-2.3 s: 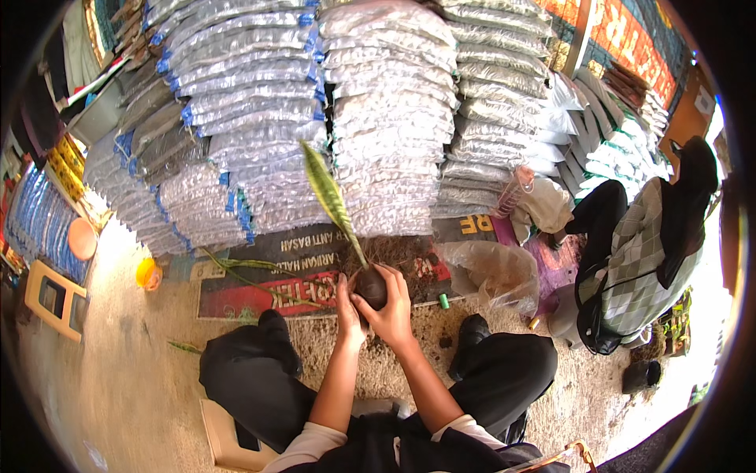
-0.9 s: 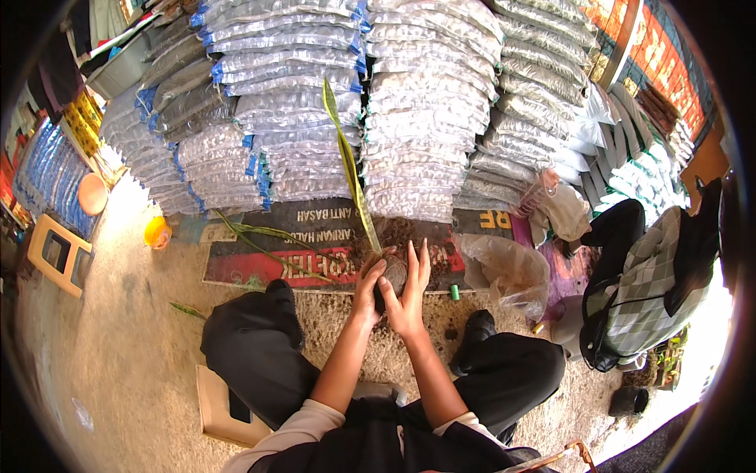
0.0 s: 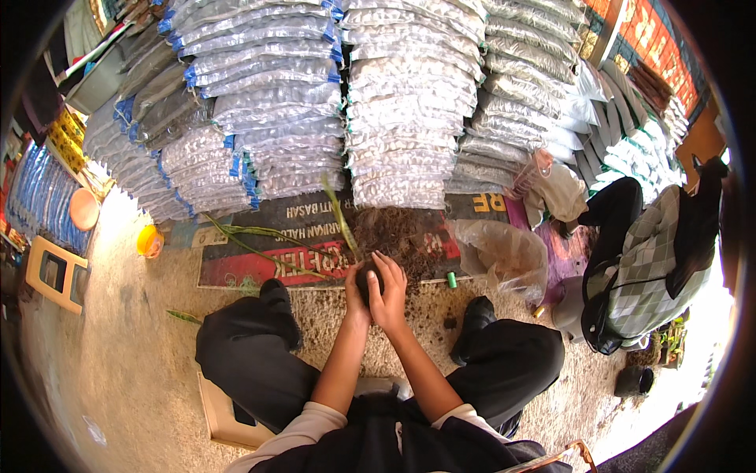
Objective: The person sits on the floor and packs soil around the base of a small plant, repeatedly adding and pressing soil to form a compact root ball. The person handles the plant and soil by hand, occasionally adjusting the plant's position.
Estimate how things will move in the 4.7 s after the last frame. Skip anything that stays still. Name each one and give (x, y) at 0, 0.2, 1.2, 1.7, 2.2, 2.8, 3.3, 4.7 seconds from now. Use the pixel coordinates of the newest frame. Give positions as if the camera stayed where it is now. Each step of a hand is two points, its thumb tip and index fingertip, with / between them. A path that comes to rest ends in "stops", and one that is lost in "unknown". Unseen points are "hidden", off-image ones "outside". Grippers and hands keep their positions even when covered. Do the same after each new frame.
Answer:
snake plant with soil root ball: (369, 281) (356, 281) (353, 283) (350, 281) (342, 282) (342, 279) (344, 281) (352, 280)
clump of dark soil: hidden hidden hidden hidden hidden (421, 228) (419, 234) (369, 250)
left hand: (354, 264)/(370, 262) (340, 262)/(354, 261) (339, 265)/(348, 265) (335, 267)/(345, 265) (326, 268)/(336, 266) (327, 265)/(338, 263) (330, 267)/(341, 265) (336, 262)/(344, 263)
right hand: (370, 273)/(376, 253) (372, 271)/(376, 254) (392, 250)/(403, 239) (365, 238)/(361, 214) (373, 233)/(377, 217) (424, 220)/(428, 222) (423, 222)/(422, 227) (360, 246)/(370, 245)

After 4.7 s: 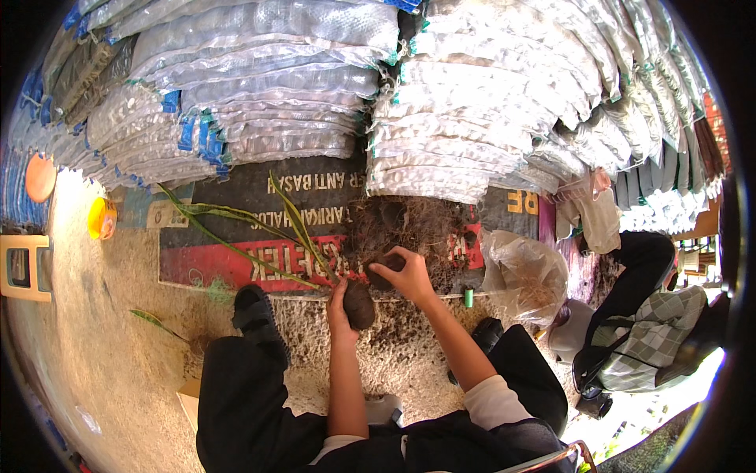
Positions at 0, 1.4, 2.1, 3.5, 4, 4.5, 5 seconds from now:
snake plant with soil root ball: (358, 305) (385, 333) (384, 351) (392, 385) (408, 382) (437, 368) (435, 387)
clump of dark soil: (385, 271) (446, 358) (450, 365) hidden hidden hidden hidden
left hand: (339, 281)/(347, 277) (395, 328)/(357, 293) (400, 347)/(379, 311) (351, 353)/(397, 325) (359, 350)/(410, 317) (404, 359)/(425, 326) (409, 375)/(426, 348)
right hand: (374, 266)/(386, 261) (434, 369)/(454, 340) (431, 374)/(449, 346) (422, 404)/(441, 379) (427, 405)/(435, 365) (461, 374)/(469, 344) (418, 419)/(472, 375)

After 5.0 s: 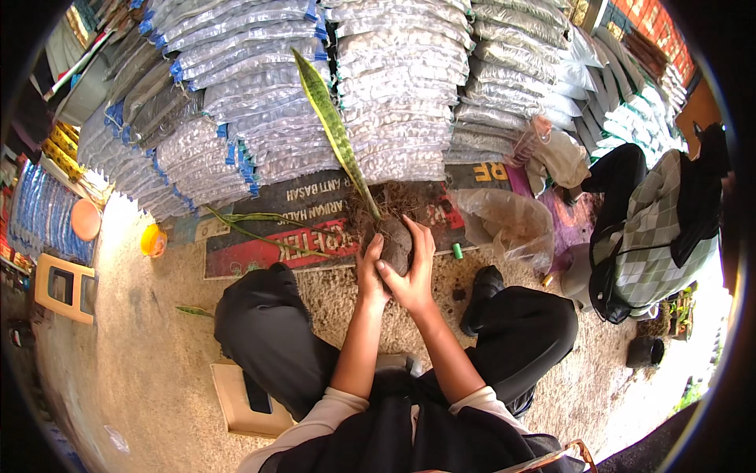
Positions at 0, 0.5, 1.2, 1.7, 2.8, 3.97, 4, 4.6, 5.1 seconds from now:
snake plant with soil root ball: (391, 245) (390, 247) (380, 246) (388, 251) (382, 259) stops
left hand: (370, 237)/(385, 228) (360, 237)/(382, 227) (350, 231)/(377, 223) (354, 228)/(386, 217) (366, 228)/(384, 222) (364, 236)/(379, 226) (364, 238)/(378, 229) (350, 240)/(362, 230) (346, 241)/(358, 229)
right hand: (377, 261)/(407, 219) (381, 257)/(402, 222) (393, 243)/(395, 220) (379, 256)/(398, 223) (348, 217)/(385, 163) (378, 213)/(405, 170) (385, 207)/(414, 163) (393, 176)/(433, 122) (414, 192)/(439, 149)

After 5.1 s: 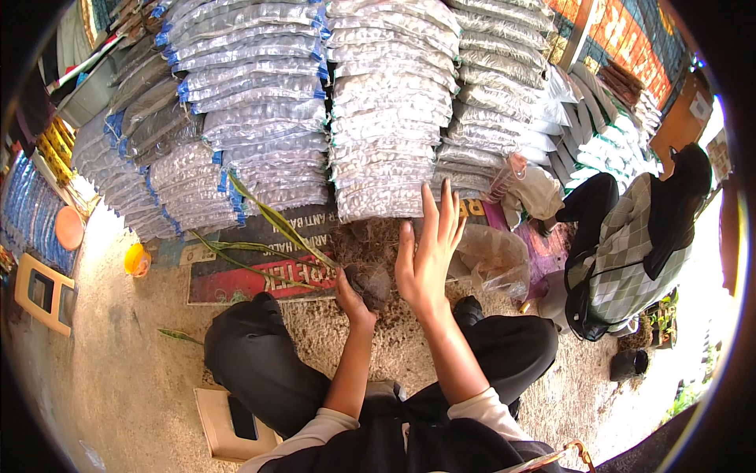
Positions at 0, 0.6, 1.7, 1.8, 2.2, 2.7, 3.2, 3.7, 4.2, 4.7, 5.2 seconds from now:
snake plant with soil root ball: (370, 285) (374, 271) (371, 278) (371, 278) (372, 287) (371, 291) (374, 289) (357, 290) (353, 282) (355, 278) (374, 267)
left hand: (337, 271)/(347, 261) (342, 257)/(359, 249) (356, 269)/(365, 259) (352, 269)/(362, 259) (356, 265)/(376, 255) (349, 265)/(370, 255) (357, 275)/(374, 260) (341, 275)/(355, 260) (333, 272)/(344, 260) (327, 267)/(351, 257) (339, 266)/(352, 248)
right hand: (407, 225)/(430, 187) (393, 259)/(384, 252) (372, 295)/(390, 249) (407, 282)/(416, 238) (365, 261)/(394, 219) (368, 244)/(386, 207) (382, 261)/(404, 214) (352, 282)/(370, 241) (348, 302)/(366, 256) (357, 286)/(371, 252) (363, 272)/(388, 240)

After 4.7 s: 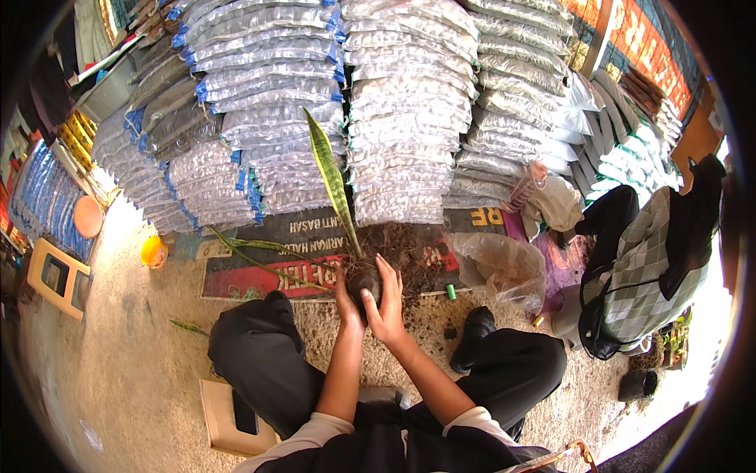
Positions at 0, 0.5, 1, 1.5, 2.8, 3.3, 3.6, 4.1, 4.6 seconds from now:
snake plant with soil root ball: (364, 283) (384, 273) (366, 292) (365, 291) (365, 261) (378, 267) (379, 267) (380, 272) (374, 275)
left hand: (337, 270)/(362, 261) (348, 270)/(363, 253) (342, 271)/(369, 260) (351, 269)/(364, 263) (337, 245)/(360, 241) (350, 252)/(369, 245) (353, 254)/(368, 245) (347, 254)/(371, 251) (350, 257)/(367, 255)
right hand: (364, 291)/(380, 258) (372, 277)/(398, 246) (358, 294)/(385, 252) (359, 291)/(387, 251) (361, 264)/(388, 242) (369, 271)/(389, 247) (369, 272)/(396, 244) (374, 272)/(388, 251) (362, 288)/(387, 253)

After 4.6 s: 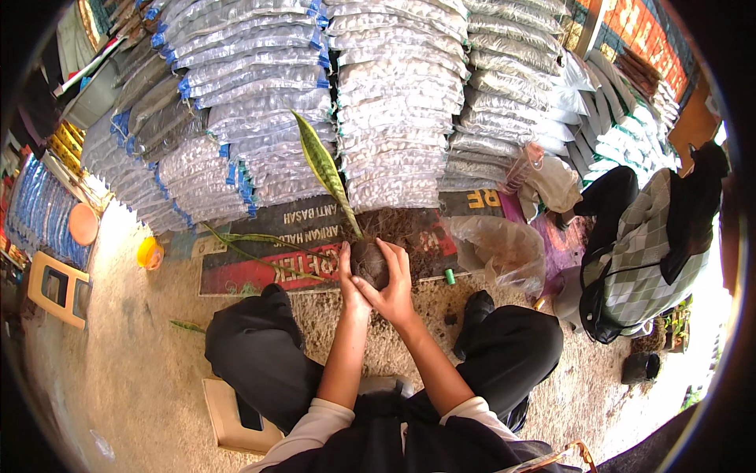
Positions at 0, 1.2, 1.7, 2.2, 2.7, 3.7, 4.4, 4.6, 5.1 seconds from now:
snake plant with soil root ball: (369, 264) (373, 272) (375, 282) (384, 291) (386, 300) (374, 277) (378, 283) (368, 266) (371, 269)
left hand: (343, 247)/(361, 244) (354, 253)/(368, 249) (360, 256)/(384, 251) (369, 256)/(391, 250) (358, 259)/(385, 250) (350, 256)/(373, 251) (371, 260)/(386, 260) (339, 251)/(366, 244) (349, 251)/(367, 233)
right hand: (357, 278)/(380, 241) (374, 270)/(386, 237) (366, 255)/(400, 217) (370, 256)/(399, 221) (344, 274)/(380, 209) (383, 258)/(428, 211) (386, 255)/(408, 224) (369, 267)/(384, 241) (372, 269)/(391, 241)

